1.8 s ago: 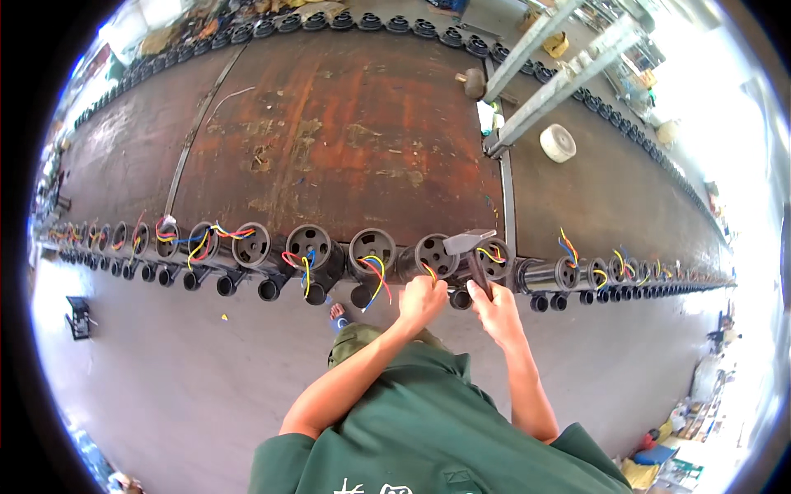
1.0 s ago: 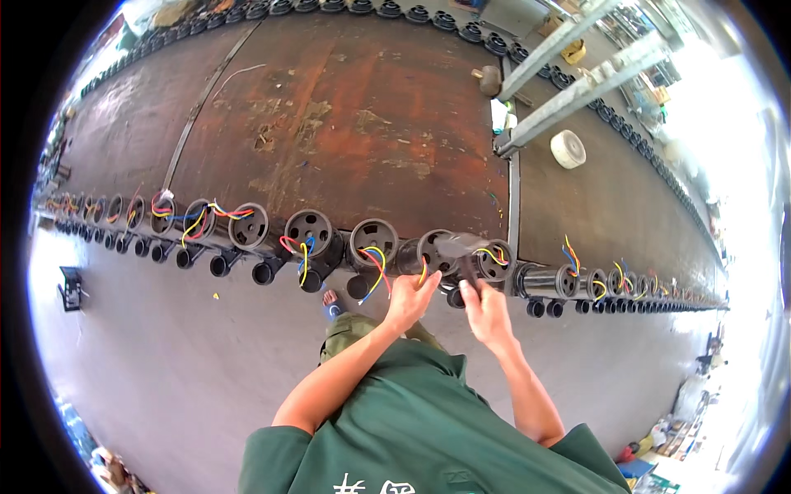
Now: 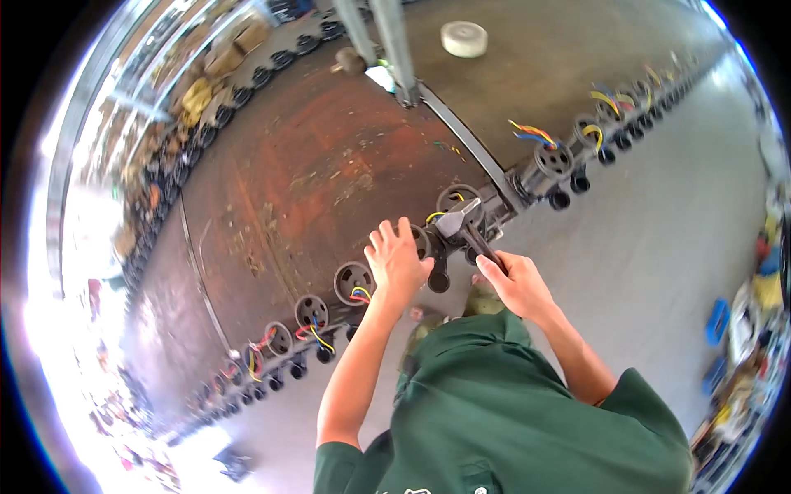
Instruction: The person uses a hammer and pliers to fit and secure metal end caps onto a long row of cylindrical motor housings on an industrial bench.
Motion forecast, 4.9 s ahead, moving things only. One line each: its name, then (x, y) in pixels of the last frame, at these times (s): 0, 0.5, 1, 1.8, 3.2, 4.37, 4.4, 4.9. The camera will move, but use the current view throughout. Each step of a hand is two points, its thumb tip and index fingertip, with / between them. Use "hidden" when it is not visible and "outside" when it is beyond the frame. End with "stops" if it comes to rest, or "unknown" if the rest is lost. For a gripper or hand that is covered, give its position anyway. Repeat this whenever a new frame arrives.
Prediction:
steel hammer with dark handle: (475, 236) (514, 271) (516, 268) (511, 275) (495, 270) (519, 268) (521, 266) (505, 224)
round perforated metal end cap: (414, 243) (389, 251) (369, 260) (340, 253) (333, 257) (392, 116) stops
left hand: (426, 261)/(401, 220) (408, 266)/(394, 226) (386, 275)/(369, 232) (332, 237)/(350, 226) (285, 272)/(316, 232) (448, 204)/(433, 198) (456, 210)/(440, 202) (427, 176)/(430, 190)
right hand: (479, 262)/(494, 281) (517, 290)/(520, 310) (519, 287)/(521, 306) (509, 292)/(511, 311) (501, 301)/(516, 311) (523, 296)/(536, 308) (524, 295)/(537, 307) (514, 252)/(528, 267)

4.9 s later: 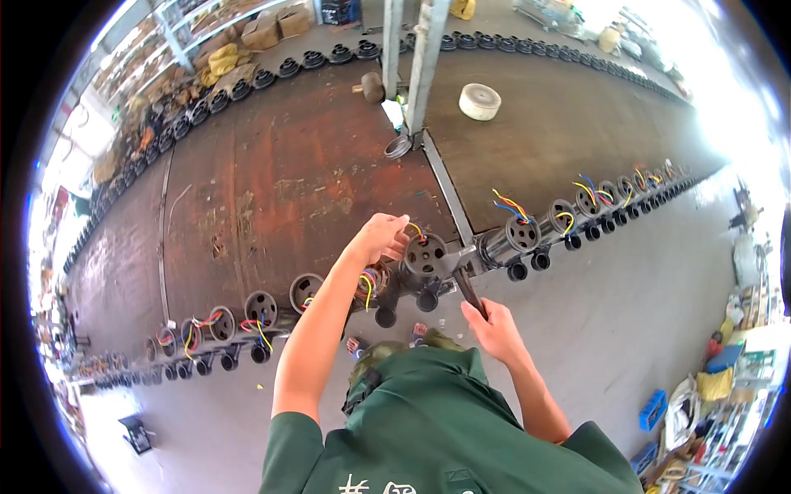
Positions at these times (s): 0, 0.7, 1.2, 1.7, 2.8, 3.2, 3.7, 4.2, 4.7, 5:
steel hammer with dark handle: (463, 280) (459, 245) (464, 255) (427, 265) (628, 249) (756, 222) (695, 256) (580, 256) (540, 235) (541, 247)
left hand: (405, 218)/(404, 231) (411, 216)/(411, 226) (414, 219)/(416, 231) (405, 214)/(406, 228) (409, 241)/(383, 230) (491, 228)/(477, 220) (480, 238)/(470, 225) (515, 203)/(516, 210) (514, 198)/(517, 208) (520, 199)/(523, 207)
right hand: (465, 306)/(474, 323) (458, 274)/(468, 290) (459, 280)/(470, 297) (425, 280)/(434, 294) (624, 269)/(620, 282) (749, 215)/(750, 223) (687, 254)/(679, 273) (574, 273)/(574, 290) (544, 257)/(551, 274) (547, 261)/(550, 276)

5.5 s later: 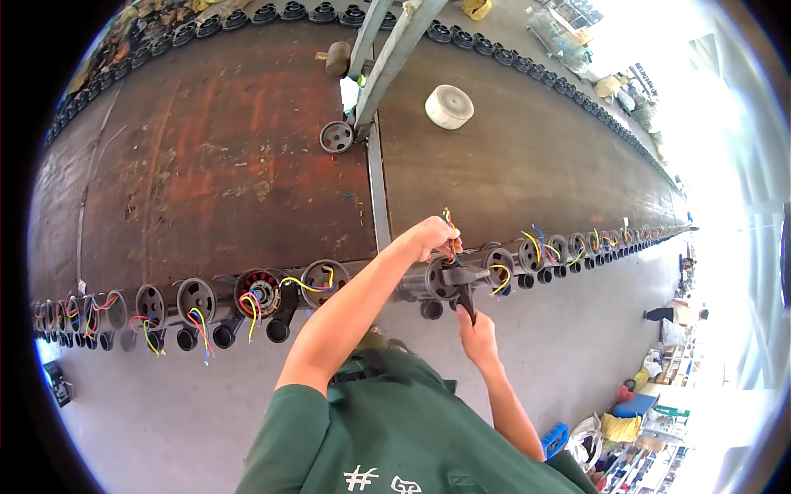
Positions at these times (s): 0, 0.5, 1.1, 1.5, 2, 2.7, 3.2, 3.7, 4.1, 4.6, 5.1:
steel hammer with dark handle: (463, 290) (464, 292) (486, 291) (558, 274) (502, 271) (515, 263) (531, 265) (540, 267) (533, 265) (512, 274) (502, 266)
left hand: (457, 233)/(458, 243) (455, 233)/(457, 243) (439, 232)/(433, 240) (491, 276)/(501, 265) (466, 263)/(470, 261) (463, 266)/(459, 262) (466, 261)/(464, 258) (469, 259)/(467, 255) (467, 260)/(465, 256) (460, 260)/(456, 257) (447, 273)/(441, 271)
right hand: (464, 308)/(466, 325) (464, 310)/(464, 330) (486, 309)/(482, 327) (552, 295)/(549, 306) (507, 289)/(507, 292) (521, 285)/(522, 298) (527, 287)/(526, 302) (526, 288)/(527, 305) (524, 289)/(524, 304) (519, 289)/(518, 299) (512, 282)/(507, 290)

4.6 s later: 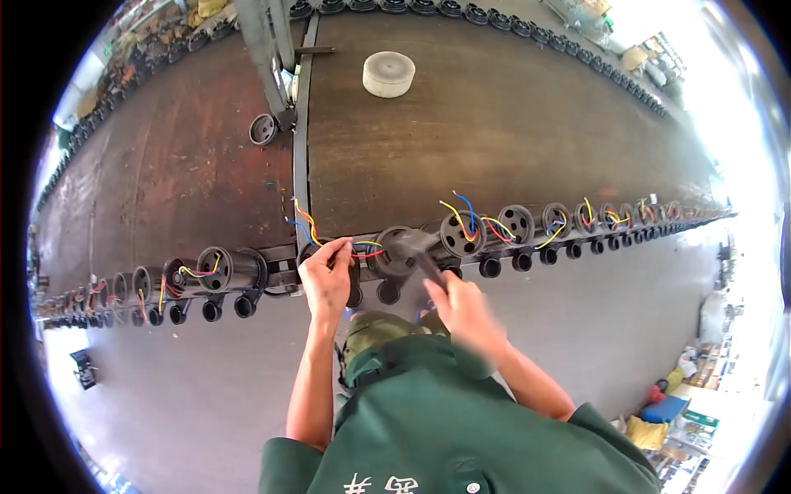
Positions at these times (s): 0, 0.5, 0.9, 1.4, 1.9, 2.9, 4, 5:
steel hammer with dark handle: (425, 261) (404, 250) (518, 207) (536, 229) (481, 247) (482, 234) (483, 231) (494, 230)
left hand: (346, 244)/(347, 241) (324, 259)/(324, 256) (423, 238)/(422, 214) (454, 238)/(442, 224) (491, 198)/(465, 196) (481, 192)/(467, 191) (469, 186)/(444, 189) (448, 189)/(429, 195)
right hand: (430, 281)/(440, 293) (420, 271)/(428, 281) (526, 242)/(519, 251) (533, 262)/(533, 273) (487, 271)/(491, 273) (490, 258)/(500, 270) (492, 258)/(494, 271) (505, 255)/(500, 273)

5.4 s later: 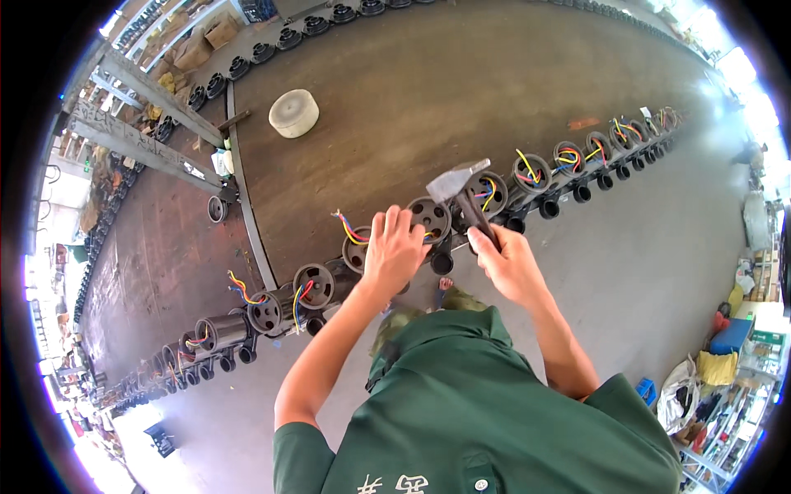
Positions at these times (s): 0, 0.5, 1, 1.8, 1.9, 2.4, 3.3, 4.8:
steel hammer with dark handle: (468, 205) (454, 222) (452, 211) (461, 223) (453, 218) (443, 221) (439, 230) (551, 197)
left hand: (423, 246)/(413, 232) (446, 252)/(439, 264) (443, 256)/(440, 265) (440, 251)/(437, 261) (438, 253)/(435, 262) (429, 254)/(432, 262) (425, 255)/(427, 252) (486, 191)/(472, 188)
right hand: (471, 234)/(475, 255) (461, 245)/(472, 259) (467, 233)/(478, 250) (468, 239)/(479, 252) (469, 234)/(479, 254) (451, 242)/(467, 261) (439, 246)/(447, 265) (551, 223)/(555, 244)

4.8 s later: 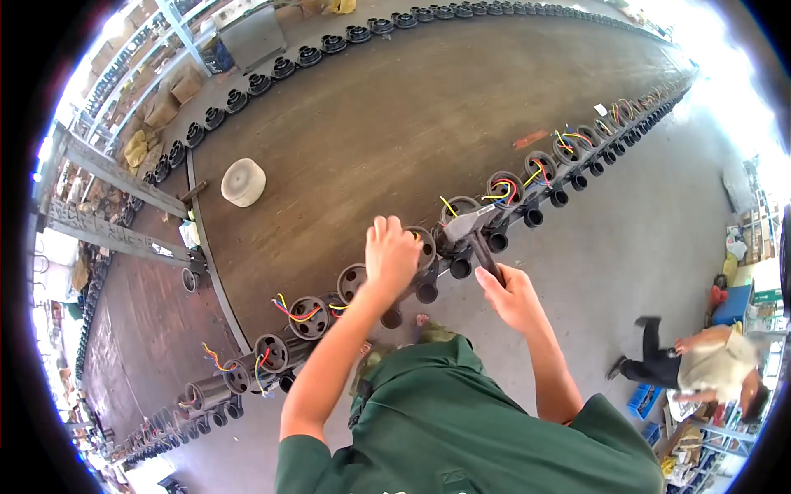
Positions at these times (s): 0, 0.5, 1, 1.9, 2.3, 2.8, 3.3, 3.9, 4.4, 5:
steel hammer with dark handle: (478, 243) (441, 241) (436, 239) (444, 247) (448, 244) (459, 223) (453, 221) (479, 258) (503, 230) (513, 220)
round perforated metal end cap: (418, 248) (418, 248) (418, 248) (418, 248) (418, 248) (418, 248) (418, 248) (418, 248) (413, 248) (334, 252)
left hand: (418, 243)/(404, 243) (404, 215)/(406, 229) (404, 218)/(409, 229) (408, 214)/(410, 228) (407, 213)/(410, 226) (405, 215)/(407, 228) (403, 217)/(407, 231) (412, 233)/(399, 231) (421, 274)/(419, 221) (296, 240)/(333, 216)
right hand: (479, 271)/(490, 290) (452, 264)/(463, 283) (448, 260)/(459, 279) (450, 265)/(466, 282) (453, 265)/(468, 277) (461, 250)/(475, 272) (456, 251)/(468, 274) (478, 279)/(486, 304) (505, 252)/(518, 270) (516, 248)/(531, 254)

